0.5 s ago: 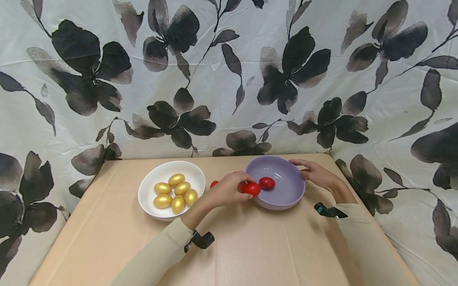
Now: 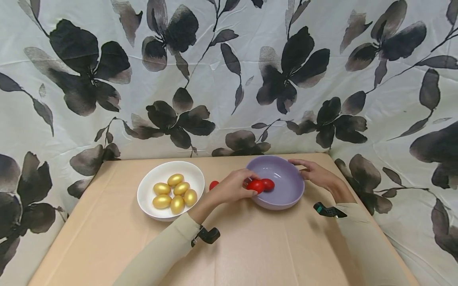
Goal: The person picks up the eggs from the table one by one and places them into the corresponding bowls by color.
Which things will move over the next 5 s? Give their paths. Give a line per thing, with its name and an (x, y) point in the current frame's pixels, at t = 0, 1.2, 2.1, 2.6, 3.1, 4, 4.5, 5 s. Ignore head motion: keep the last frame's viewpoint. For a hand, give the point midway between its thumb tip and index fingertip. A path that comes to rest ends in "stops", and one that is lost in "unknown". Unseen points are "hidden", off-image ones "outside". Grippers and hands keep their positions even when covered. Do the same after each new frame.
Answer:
red egg: (255, 187) (263, 187) (266, 185) (267, 187) (266, 190) stops
left hand: (258, 188) (266, 190) (268, 188) (269, 189) (267, 191) (247, 170) (241, 173) (238, 176)

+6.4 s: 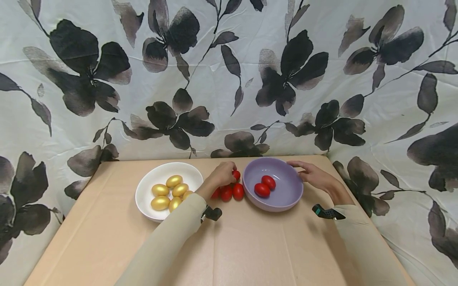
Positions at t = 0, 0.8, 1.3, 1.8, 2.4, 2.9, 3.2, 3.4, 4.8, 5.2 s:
red egg: (235, 175) (236, 170) (236, 169) (238, 168) (243, 170) (251, 173) (254, 175) (256, 176) (261, 185) (262, 185)
left hand: (235, 175) (236, 171) (237, 170) (239, 170) (244, 171) (252, 174) (256, 177) (257, 178) (265, 190) (266, 192)

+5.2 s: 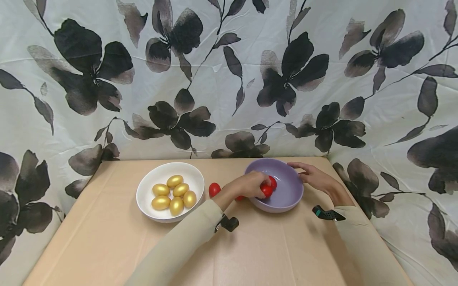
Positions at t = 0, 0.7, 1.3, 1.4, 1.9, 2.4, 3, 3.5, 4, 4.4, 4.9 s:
red egg: (214, 190) (214, 190) (214, 190) (214, 190) (214, 190) (214, 190) (215, 191) (215, 192) (225, 182) (232, 179) (240, 177)
left hand: (267, 193) (265, 193) (264, 191) (263, 188) (247, 176) (231, 179) (216, 192) (212, 194) (225, 185) (235, 183) (244, 180)

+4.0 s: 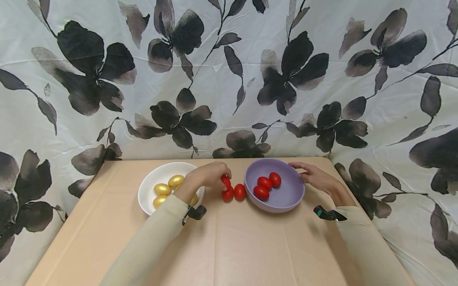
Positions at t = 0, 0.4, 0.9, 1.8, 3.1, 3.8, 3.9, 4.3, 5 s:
red egg: (225, 181) (233, 178) (241, 176) (255, 180) (263, 189) stops
left hand: (225, 185) (235, 183) (245, 180) (259, 184) (266, 197) (265, 197) (265, 197) (261, 181) (238, 181)

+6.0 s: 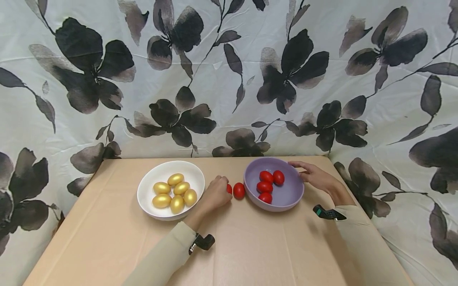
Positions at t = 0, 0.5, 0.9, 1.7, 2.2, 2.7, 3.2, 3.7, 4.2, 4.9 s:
red egg: (228, 189) (228, 188) (229, 186) (232, 177) (237, 169) (245, 168) (253, 169) (256, 172) (259, 176) (262, 182)
left hand: (227, 191) (227, 191) (228, 188) (231, 177) (238, 171) (247, 169) (254, 170) (258, 174) (260, 178) (263, 183)

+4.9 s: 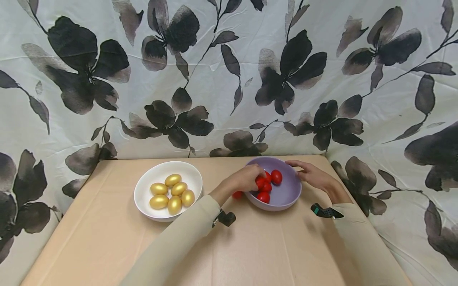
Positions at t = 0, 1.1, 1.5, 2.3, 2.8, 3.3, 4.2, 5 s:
left hand: (261, 183) (261, 183) (251, 170) (238, 173) (238, 180) (239, 184) (234, 187) (233, 187)

